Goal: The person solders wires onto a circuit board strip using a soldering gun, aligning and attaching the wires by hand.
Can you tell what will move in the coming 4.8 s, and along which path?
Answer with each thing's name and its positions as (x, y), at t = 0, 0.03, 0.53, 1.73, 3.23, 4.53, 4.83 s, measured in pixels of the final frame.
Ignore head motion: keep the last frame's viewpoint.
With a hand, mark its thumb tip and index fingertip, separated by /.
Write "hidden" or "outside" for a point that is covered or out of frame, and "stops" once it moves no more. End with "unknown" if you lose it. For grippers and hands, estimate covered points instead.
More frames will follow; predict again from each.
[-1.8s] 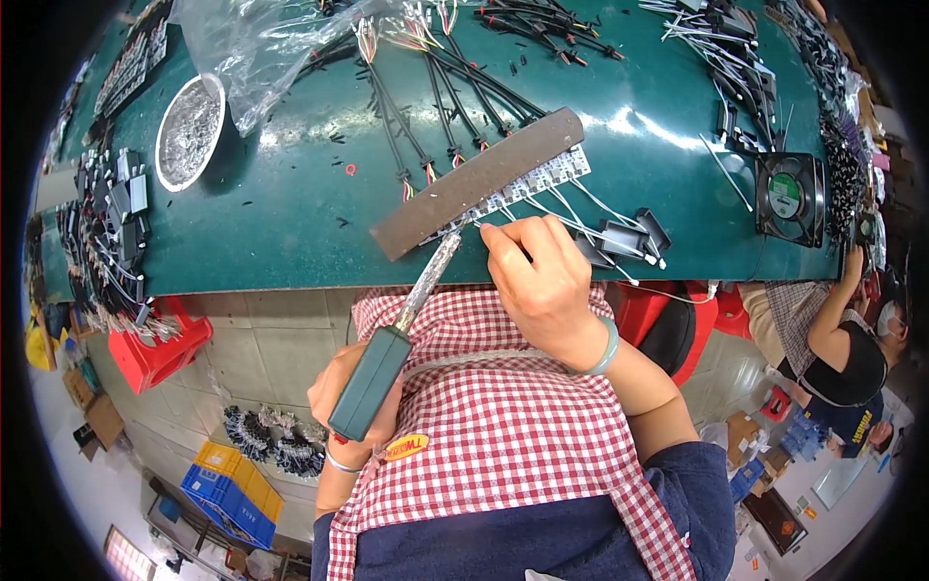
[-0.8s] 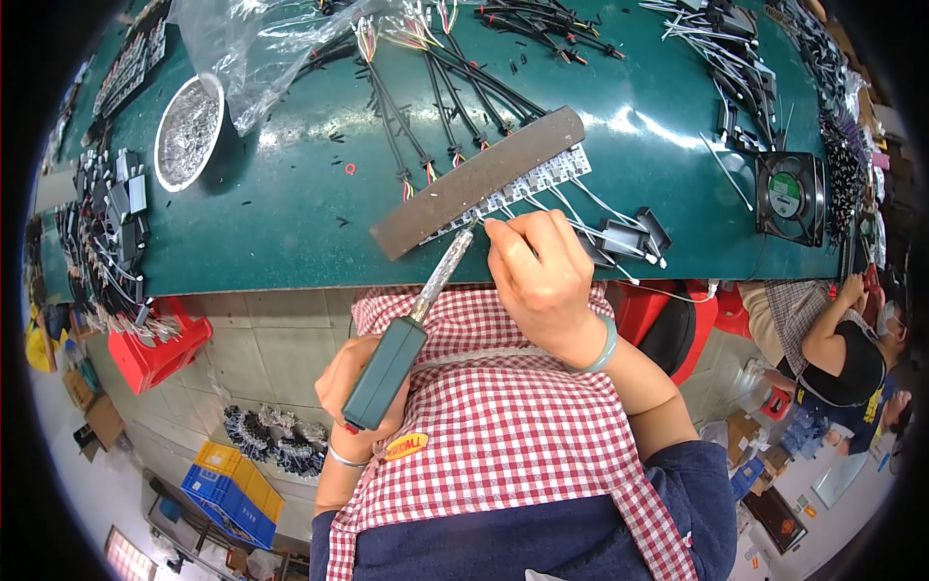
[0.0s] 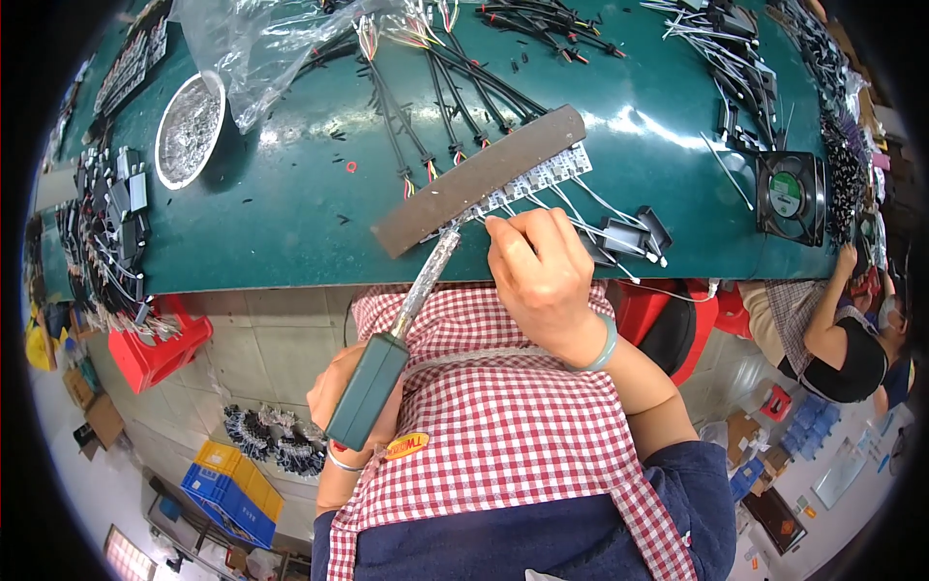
green soldering gun: (369, 388) (369, 388) (377, 378) (336, 395) (309, 275) (272, 325) (337, 270)
left hand: (390, 366)/(375, 352) (390, 366)/(375, 352) (390, 362)/(379, 345) (368, 367)/(357, 357) (364, 295)/(338, 239) (343, 329)/(303, 287) (415, 299)/(376, 247)
right hand: (503, 237)/(497, 221) (504, 237)/(497, 221) (496, 234)/(497, 225) (495, 228)/(503, 228) (528, 176)/(560, 120) (740, 129)/(735, 111) (555, 262)/(542, 248)

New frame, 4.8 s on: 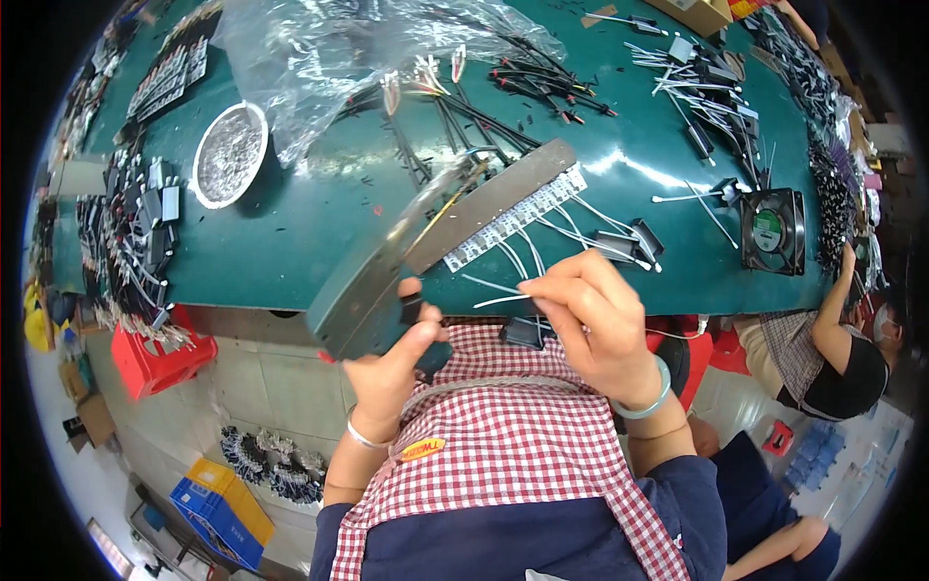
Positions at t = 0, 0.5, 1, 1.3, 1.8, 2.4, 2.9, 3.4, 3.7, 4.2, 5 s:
green soldering gun: (363, 298) (389, 289) (435, 279) (439, 266) (414, 282) (367, 389) (384, 396) (393, 394) (399, 393) (412, 398) (394, 412)
small black module with white wires: (549, 301) (529, 328) (529, 316) (524, 323) (543, 322) hidden hidden hidden hidden hidden hidden
left hand: (430, 327)/(398, 280) (458, 329)/(427, 278) (474, 314)/(462, 290) (485, 307)/(468, 272) (450, 316)/(439, 296) (406, 390)/(389, 371) (407, 385)/(397, 372) (415, 383)/(400, 367) (416, 380)/(400, 369) (417, 376)/(396, 372) (404, 386)/(387, 374)
right hand: (549, 297)/(539, 285) (505, 335)/(494, 329) (500, 338)/(503, 318) (516, 324)/(505, 316) (538, 262)/(530, 256) (507, 275)/(497, 263) stops

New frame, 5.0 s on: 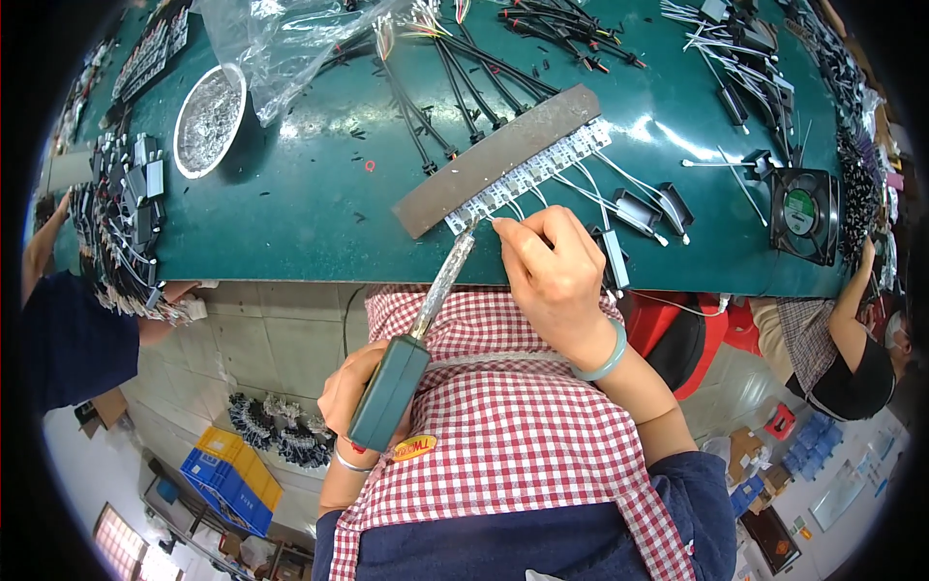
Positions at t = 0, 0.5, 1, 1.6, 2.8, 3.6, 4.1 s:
green soldering gun: (390, 391) (393, 380) (397, 372) (362, 396) (140, 348) (221, 324) (220, 329)
left hand: (402, 361)/(383, 349) (411, 359)/(389, 344) (412, 353)/(396, 342) (384, 366)/(372, 360) (180, 329)/(155, 307) (267, 304)/(238, 285) (271, 304)/(234, 283)

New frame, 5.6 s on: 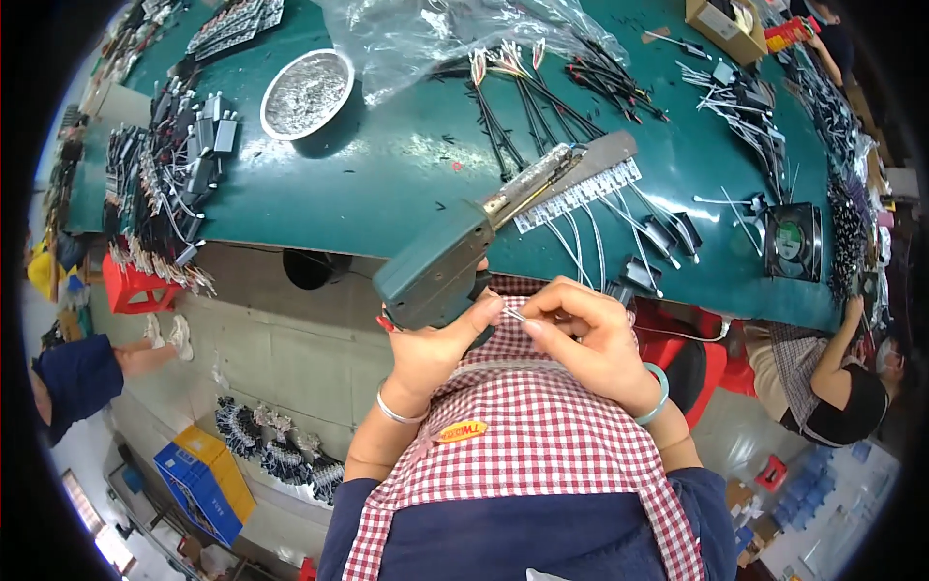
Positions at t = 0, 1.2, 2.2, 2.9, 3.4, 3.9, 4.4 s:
green soldering gun: (436, 267) (416, 355) (436, 356) (418, 369) (422, 365) (428, 360) (430, 357)
left hand: (499, 304)/(476, 254) (436, 349)/(426, 331) (444, 345)/(429, 333) (430, 350)/(419, 335) (435, 350)/(423, 329) (440, 348)/(430, 332) (442, 347)/(431, 333)
right hand: (528, 327)/(525, 317) (549, 258)/(544, 242) (549, 262)/(544, 244) (549, 267)/(546, 244) (547, 259)/(539, 241) stops

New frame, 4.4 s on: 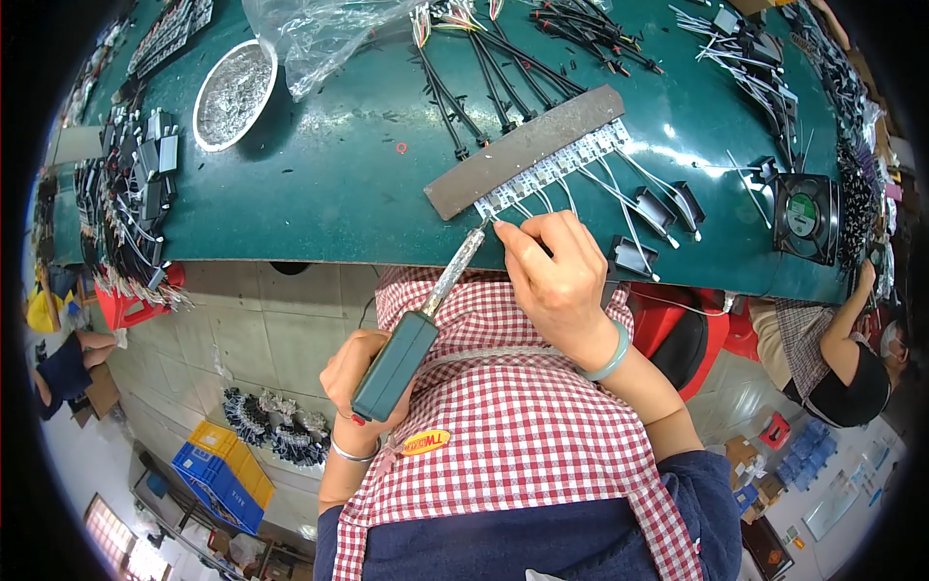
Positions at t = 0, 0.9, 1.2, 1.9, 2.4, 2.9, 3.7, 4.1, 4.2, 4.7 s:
green soldering gun: (396, 363) (167, 273) (105, 357) (154, 297) (519, 81) (554, 82) (540, 89) (537, 85) (537, 84) (547, 91)
black cable with colored wire ends: hidden hidden hidden (665, 65) (677, 141) (660, 180) (636, 169) (633, 174) (631, 172) (626, 177)
left hand: (409, 351)/(395, 338) (206, 293)/(187, 284) (120, 326)/(104, 327) (210, 287)/(158, 250) (600, 152)/(564, 88) (624, 145)/(596, 94) (606, 153)/(581, 96) (604, 150)/(576, 91) (604, 150)/(577, 90) (607, 155)/(590, 105)
right hand: (518, 244)/(504, 227) (517, 265)/(513, 250) (560, 286)/(557, 266) (680, 83)/(684, 67) (652, 148)/(654, 104) (629, 177)/(642, 149) (623, 174)/(631, 147) (632, 163)/(618, 142) (633, 166)/(617, 145) (615, 189)/(610, 165)

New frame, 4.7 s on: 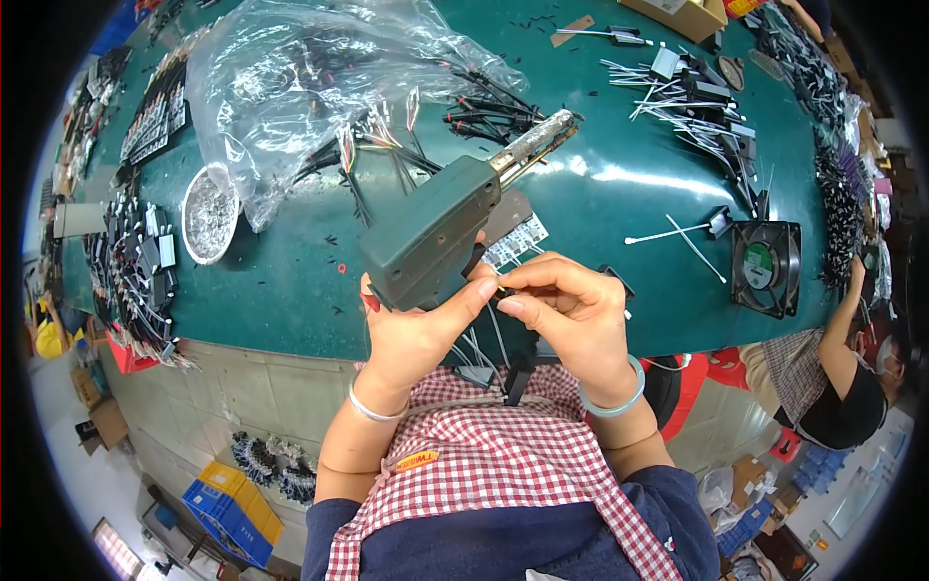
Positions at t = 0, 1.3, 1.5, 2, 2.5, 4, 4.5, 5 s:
green soldering gun: (433, 229) (443, 230) (449, 232) (402, 342) (434, 369) (426, 374) (434, 364) (427, 363)
black cable with colored wire ends: (514, 295) (526, 276) (526, 281) (564, 246) (558, 248) (558, 250) (567, 263) (567, 254)
left hand: (492, 280)/(475, 234) (500, 269)/(481, 228) (500, 267)/(485, 230) (443, 351)/(437, 326) (450, 366)/(443, 344) stops
right hand: (506, 305)/(504, 282) (524, 278)/(528, 260) (518, 285)/(523, 267) (562, 250)/(569, 239) (556, 257)/(566, 243) (556, 255)/(563, 245) (553, 257)/(561, 247) (562, 252)/(563, 243)

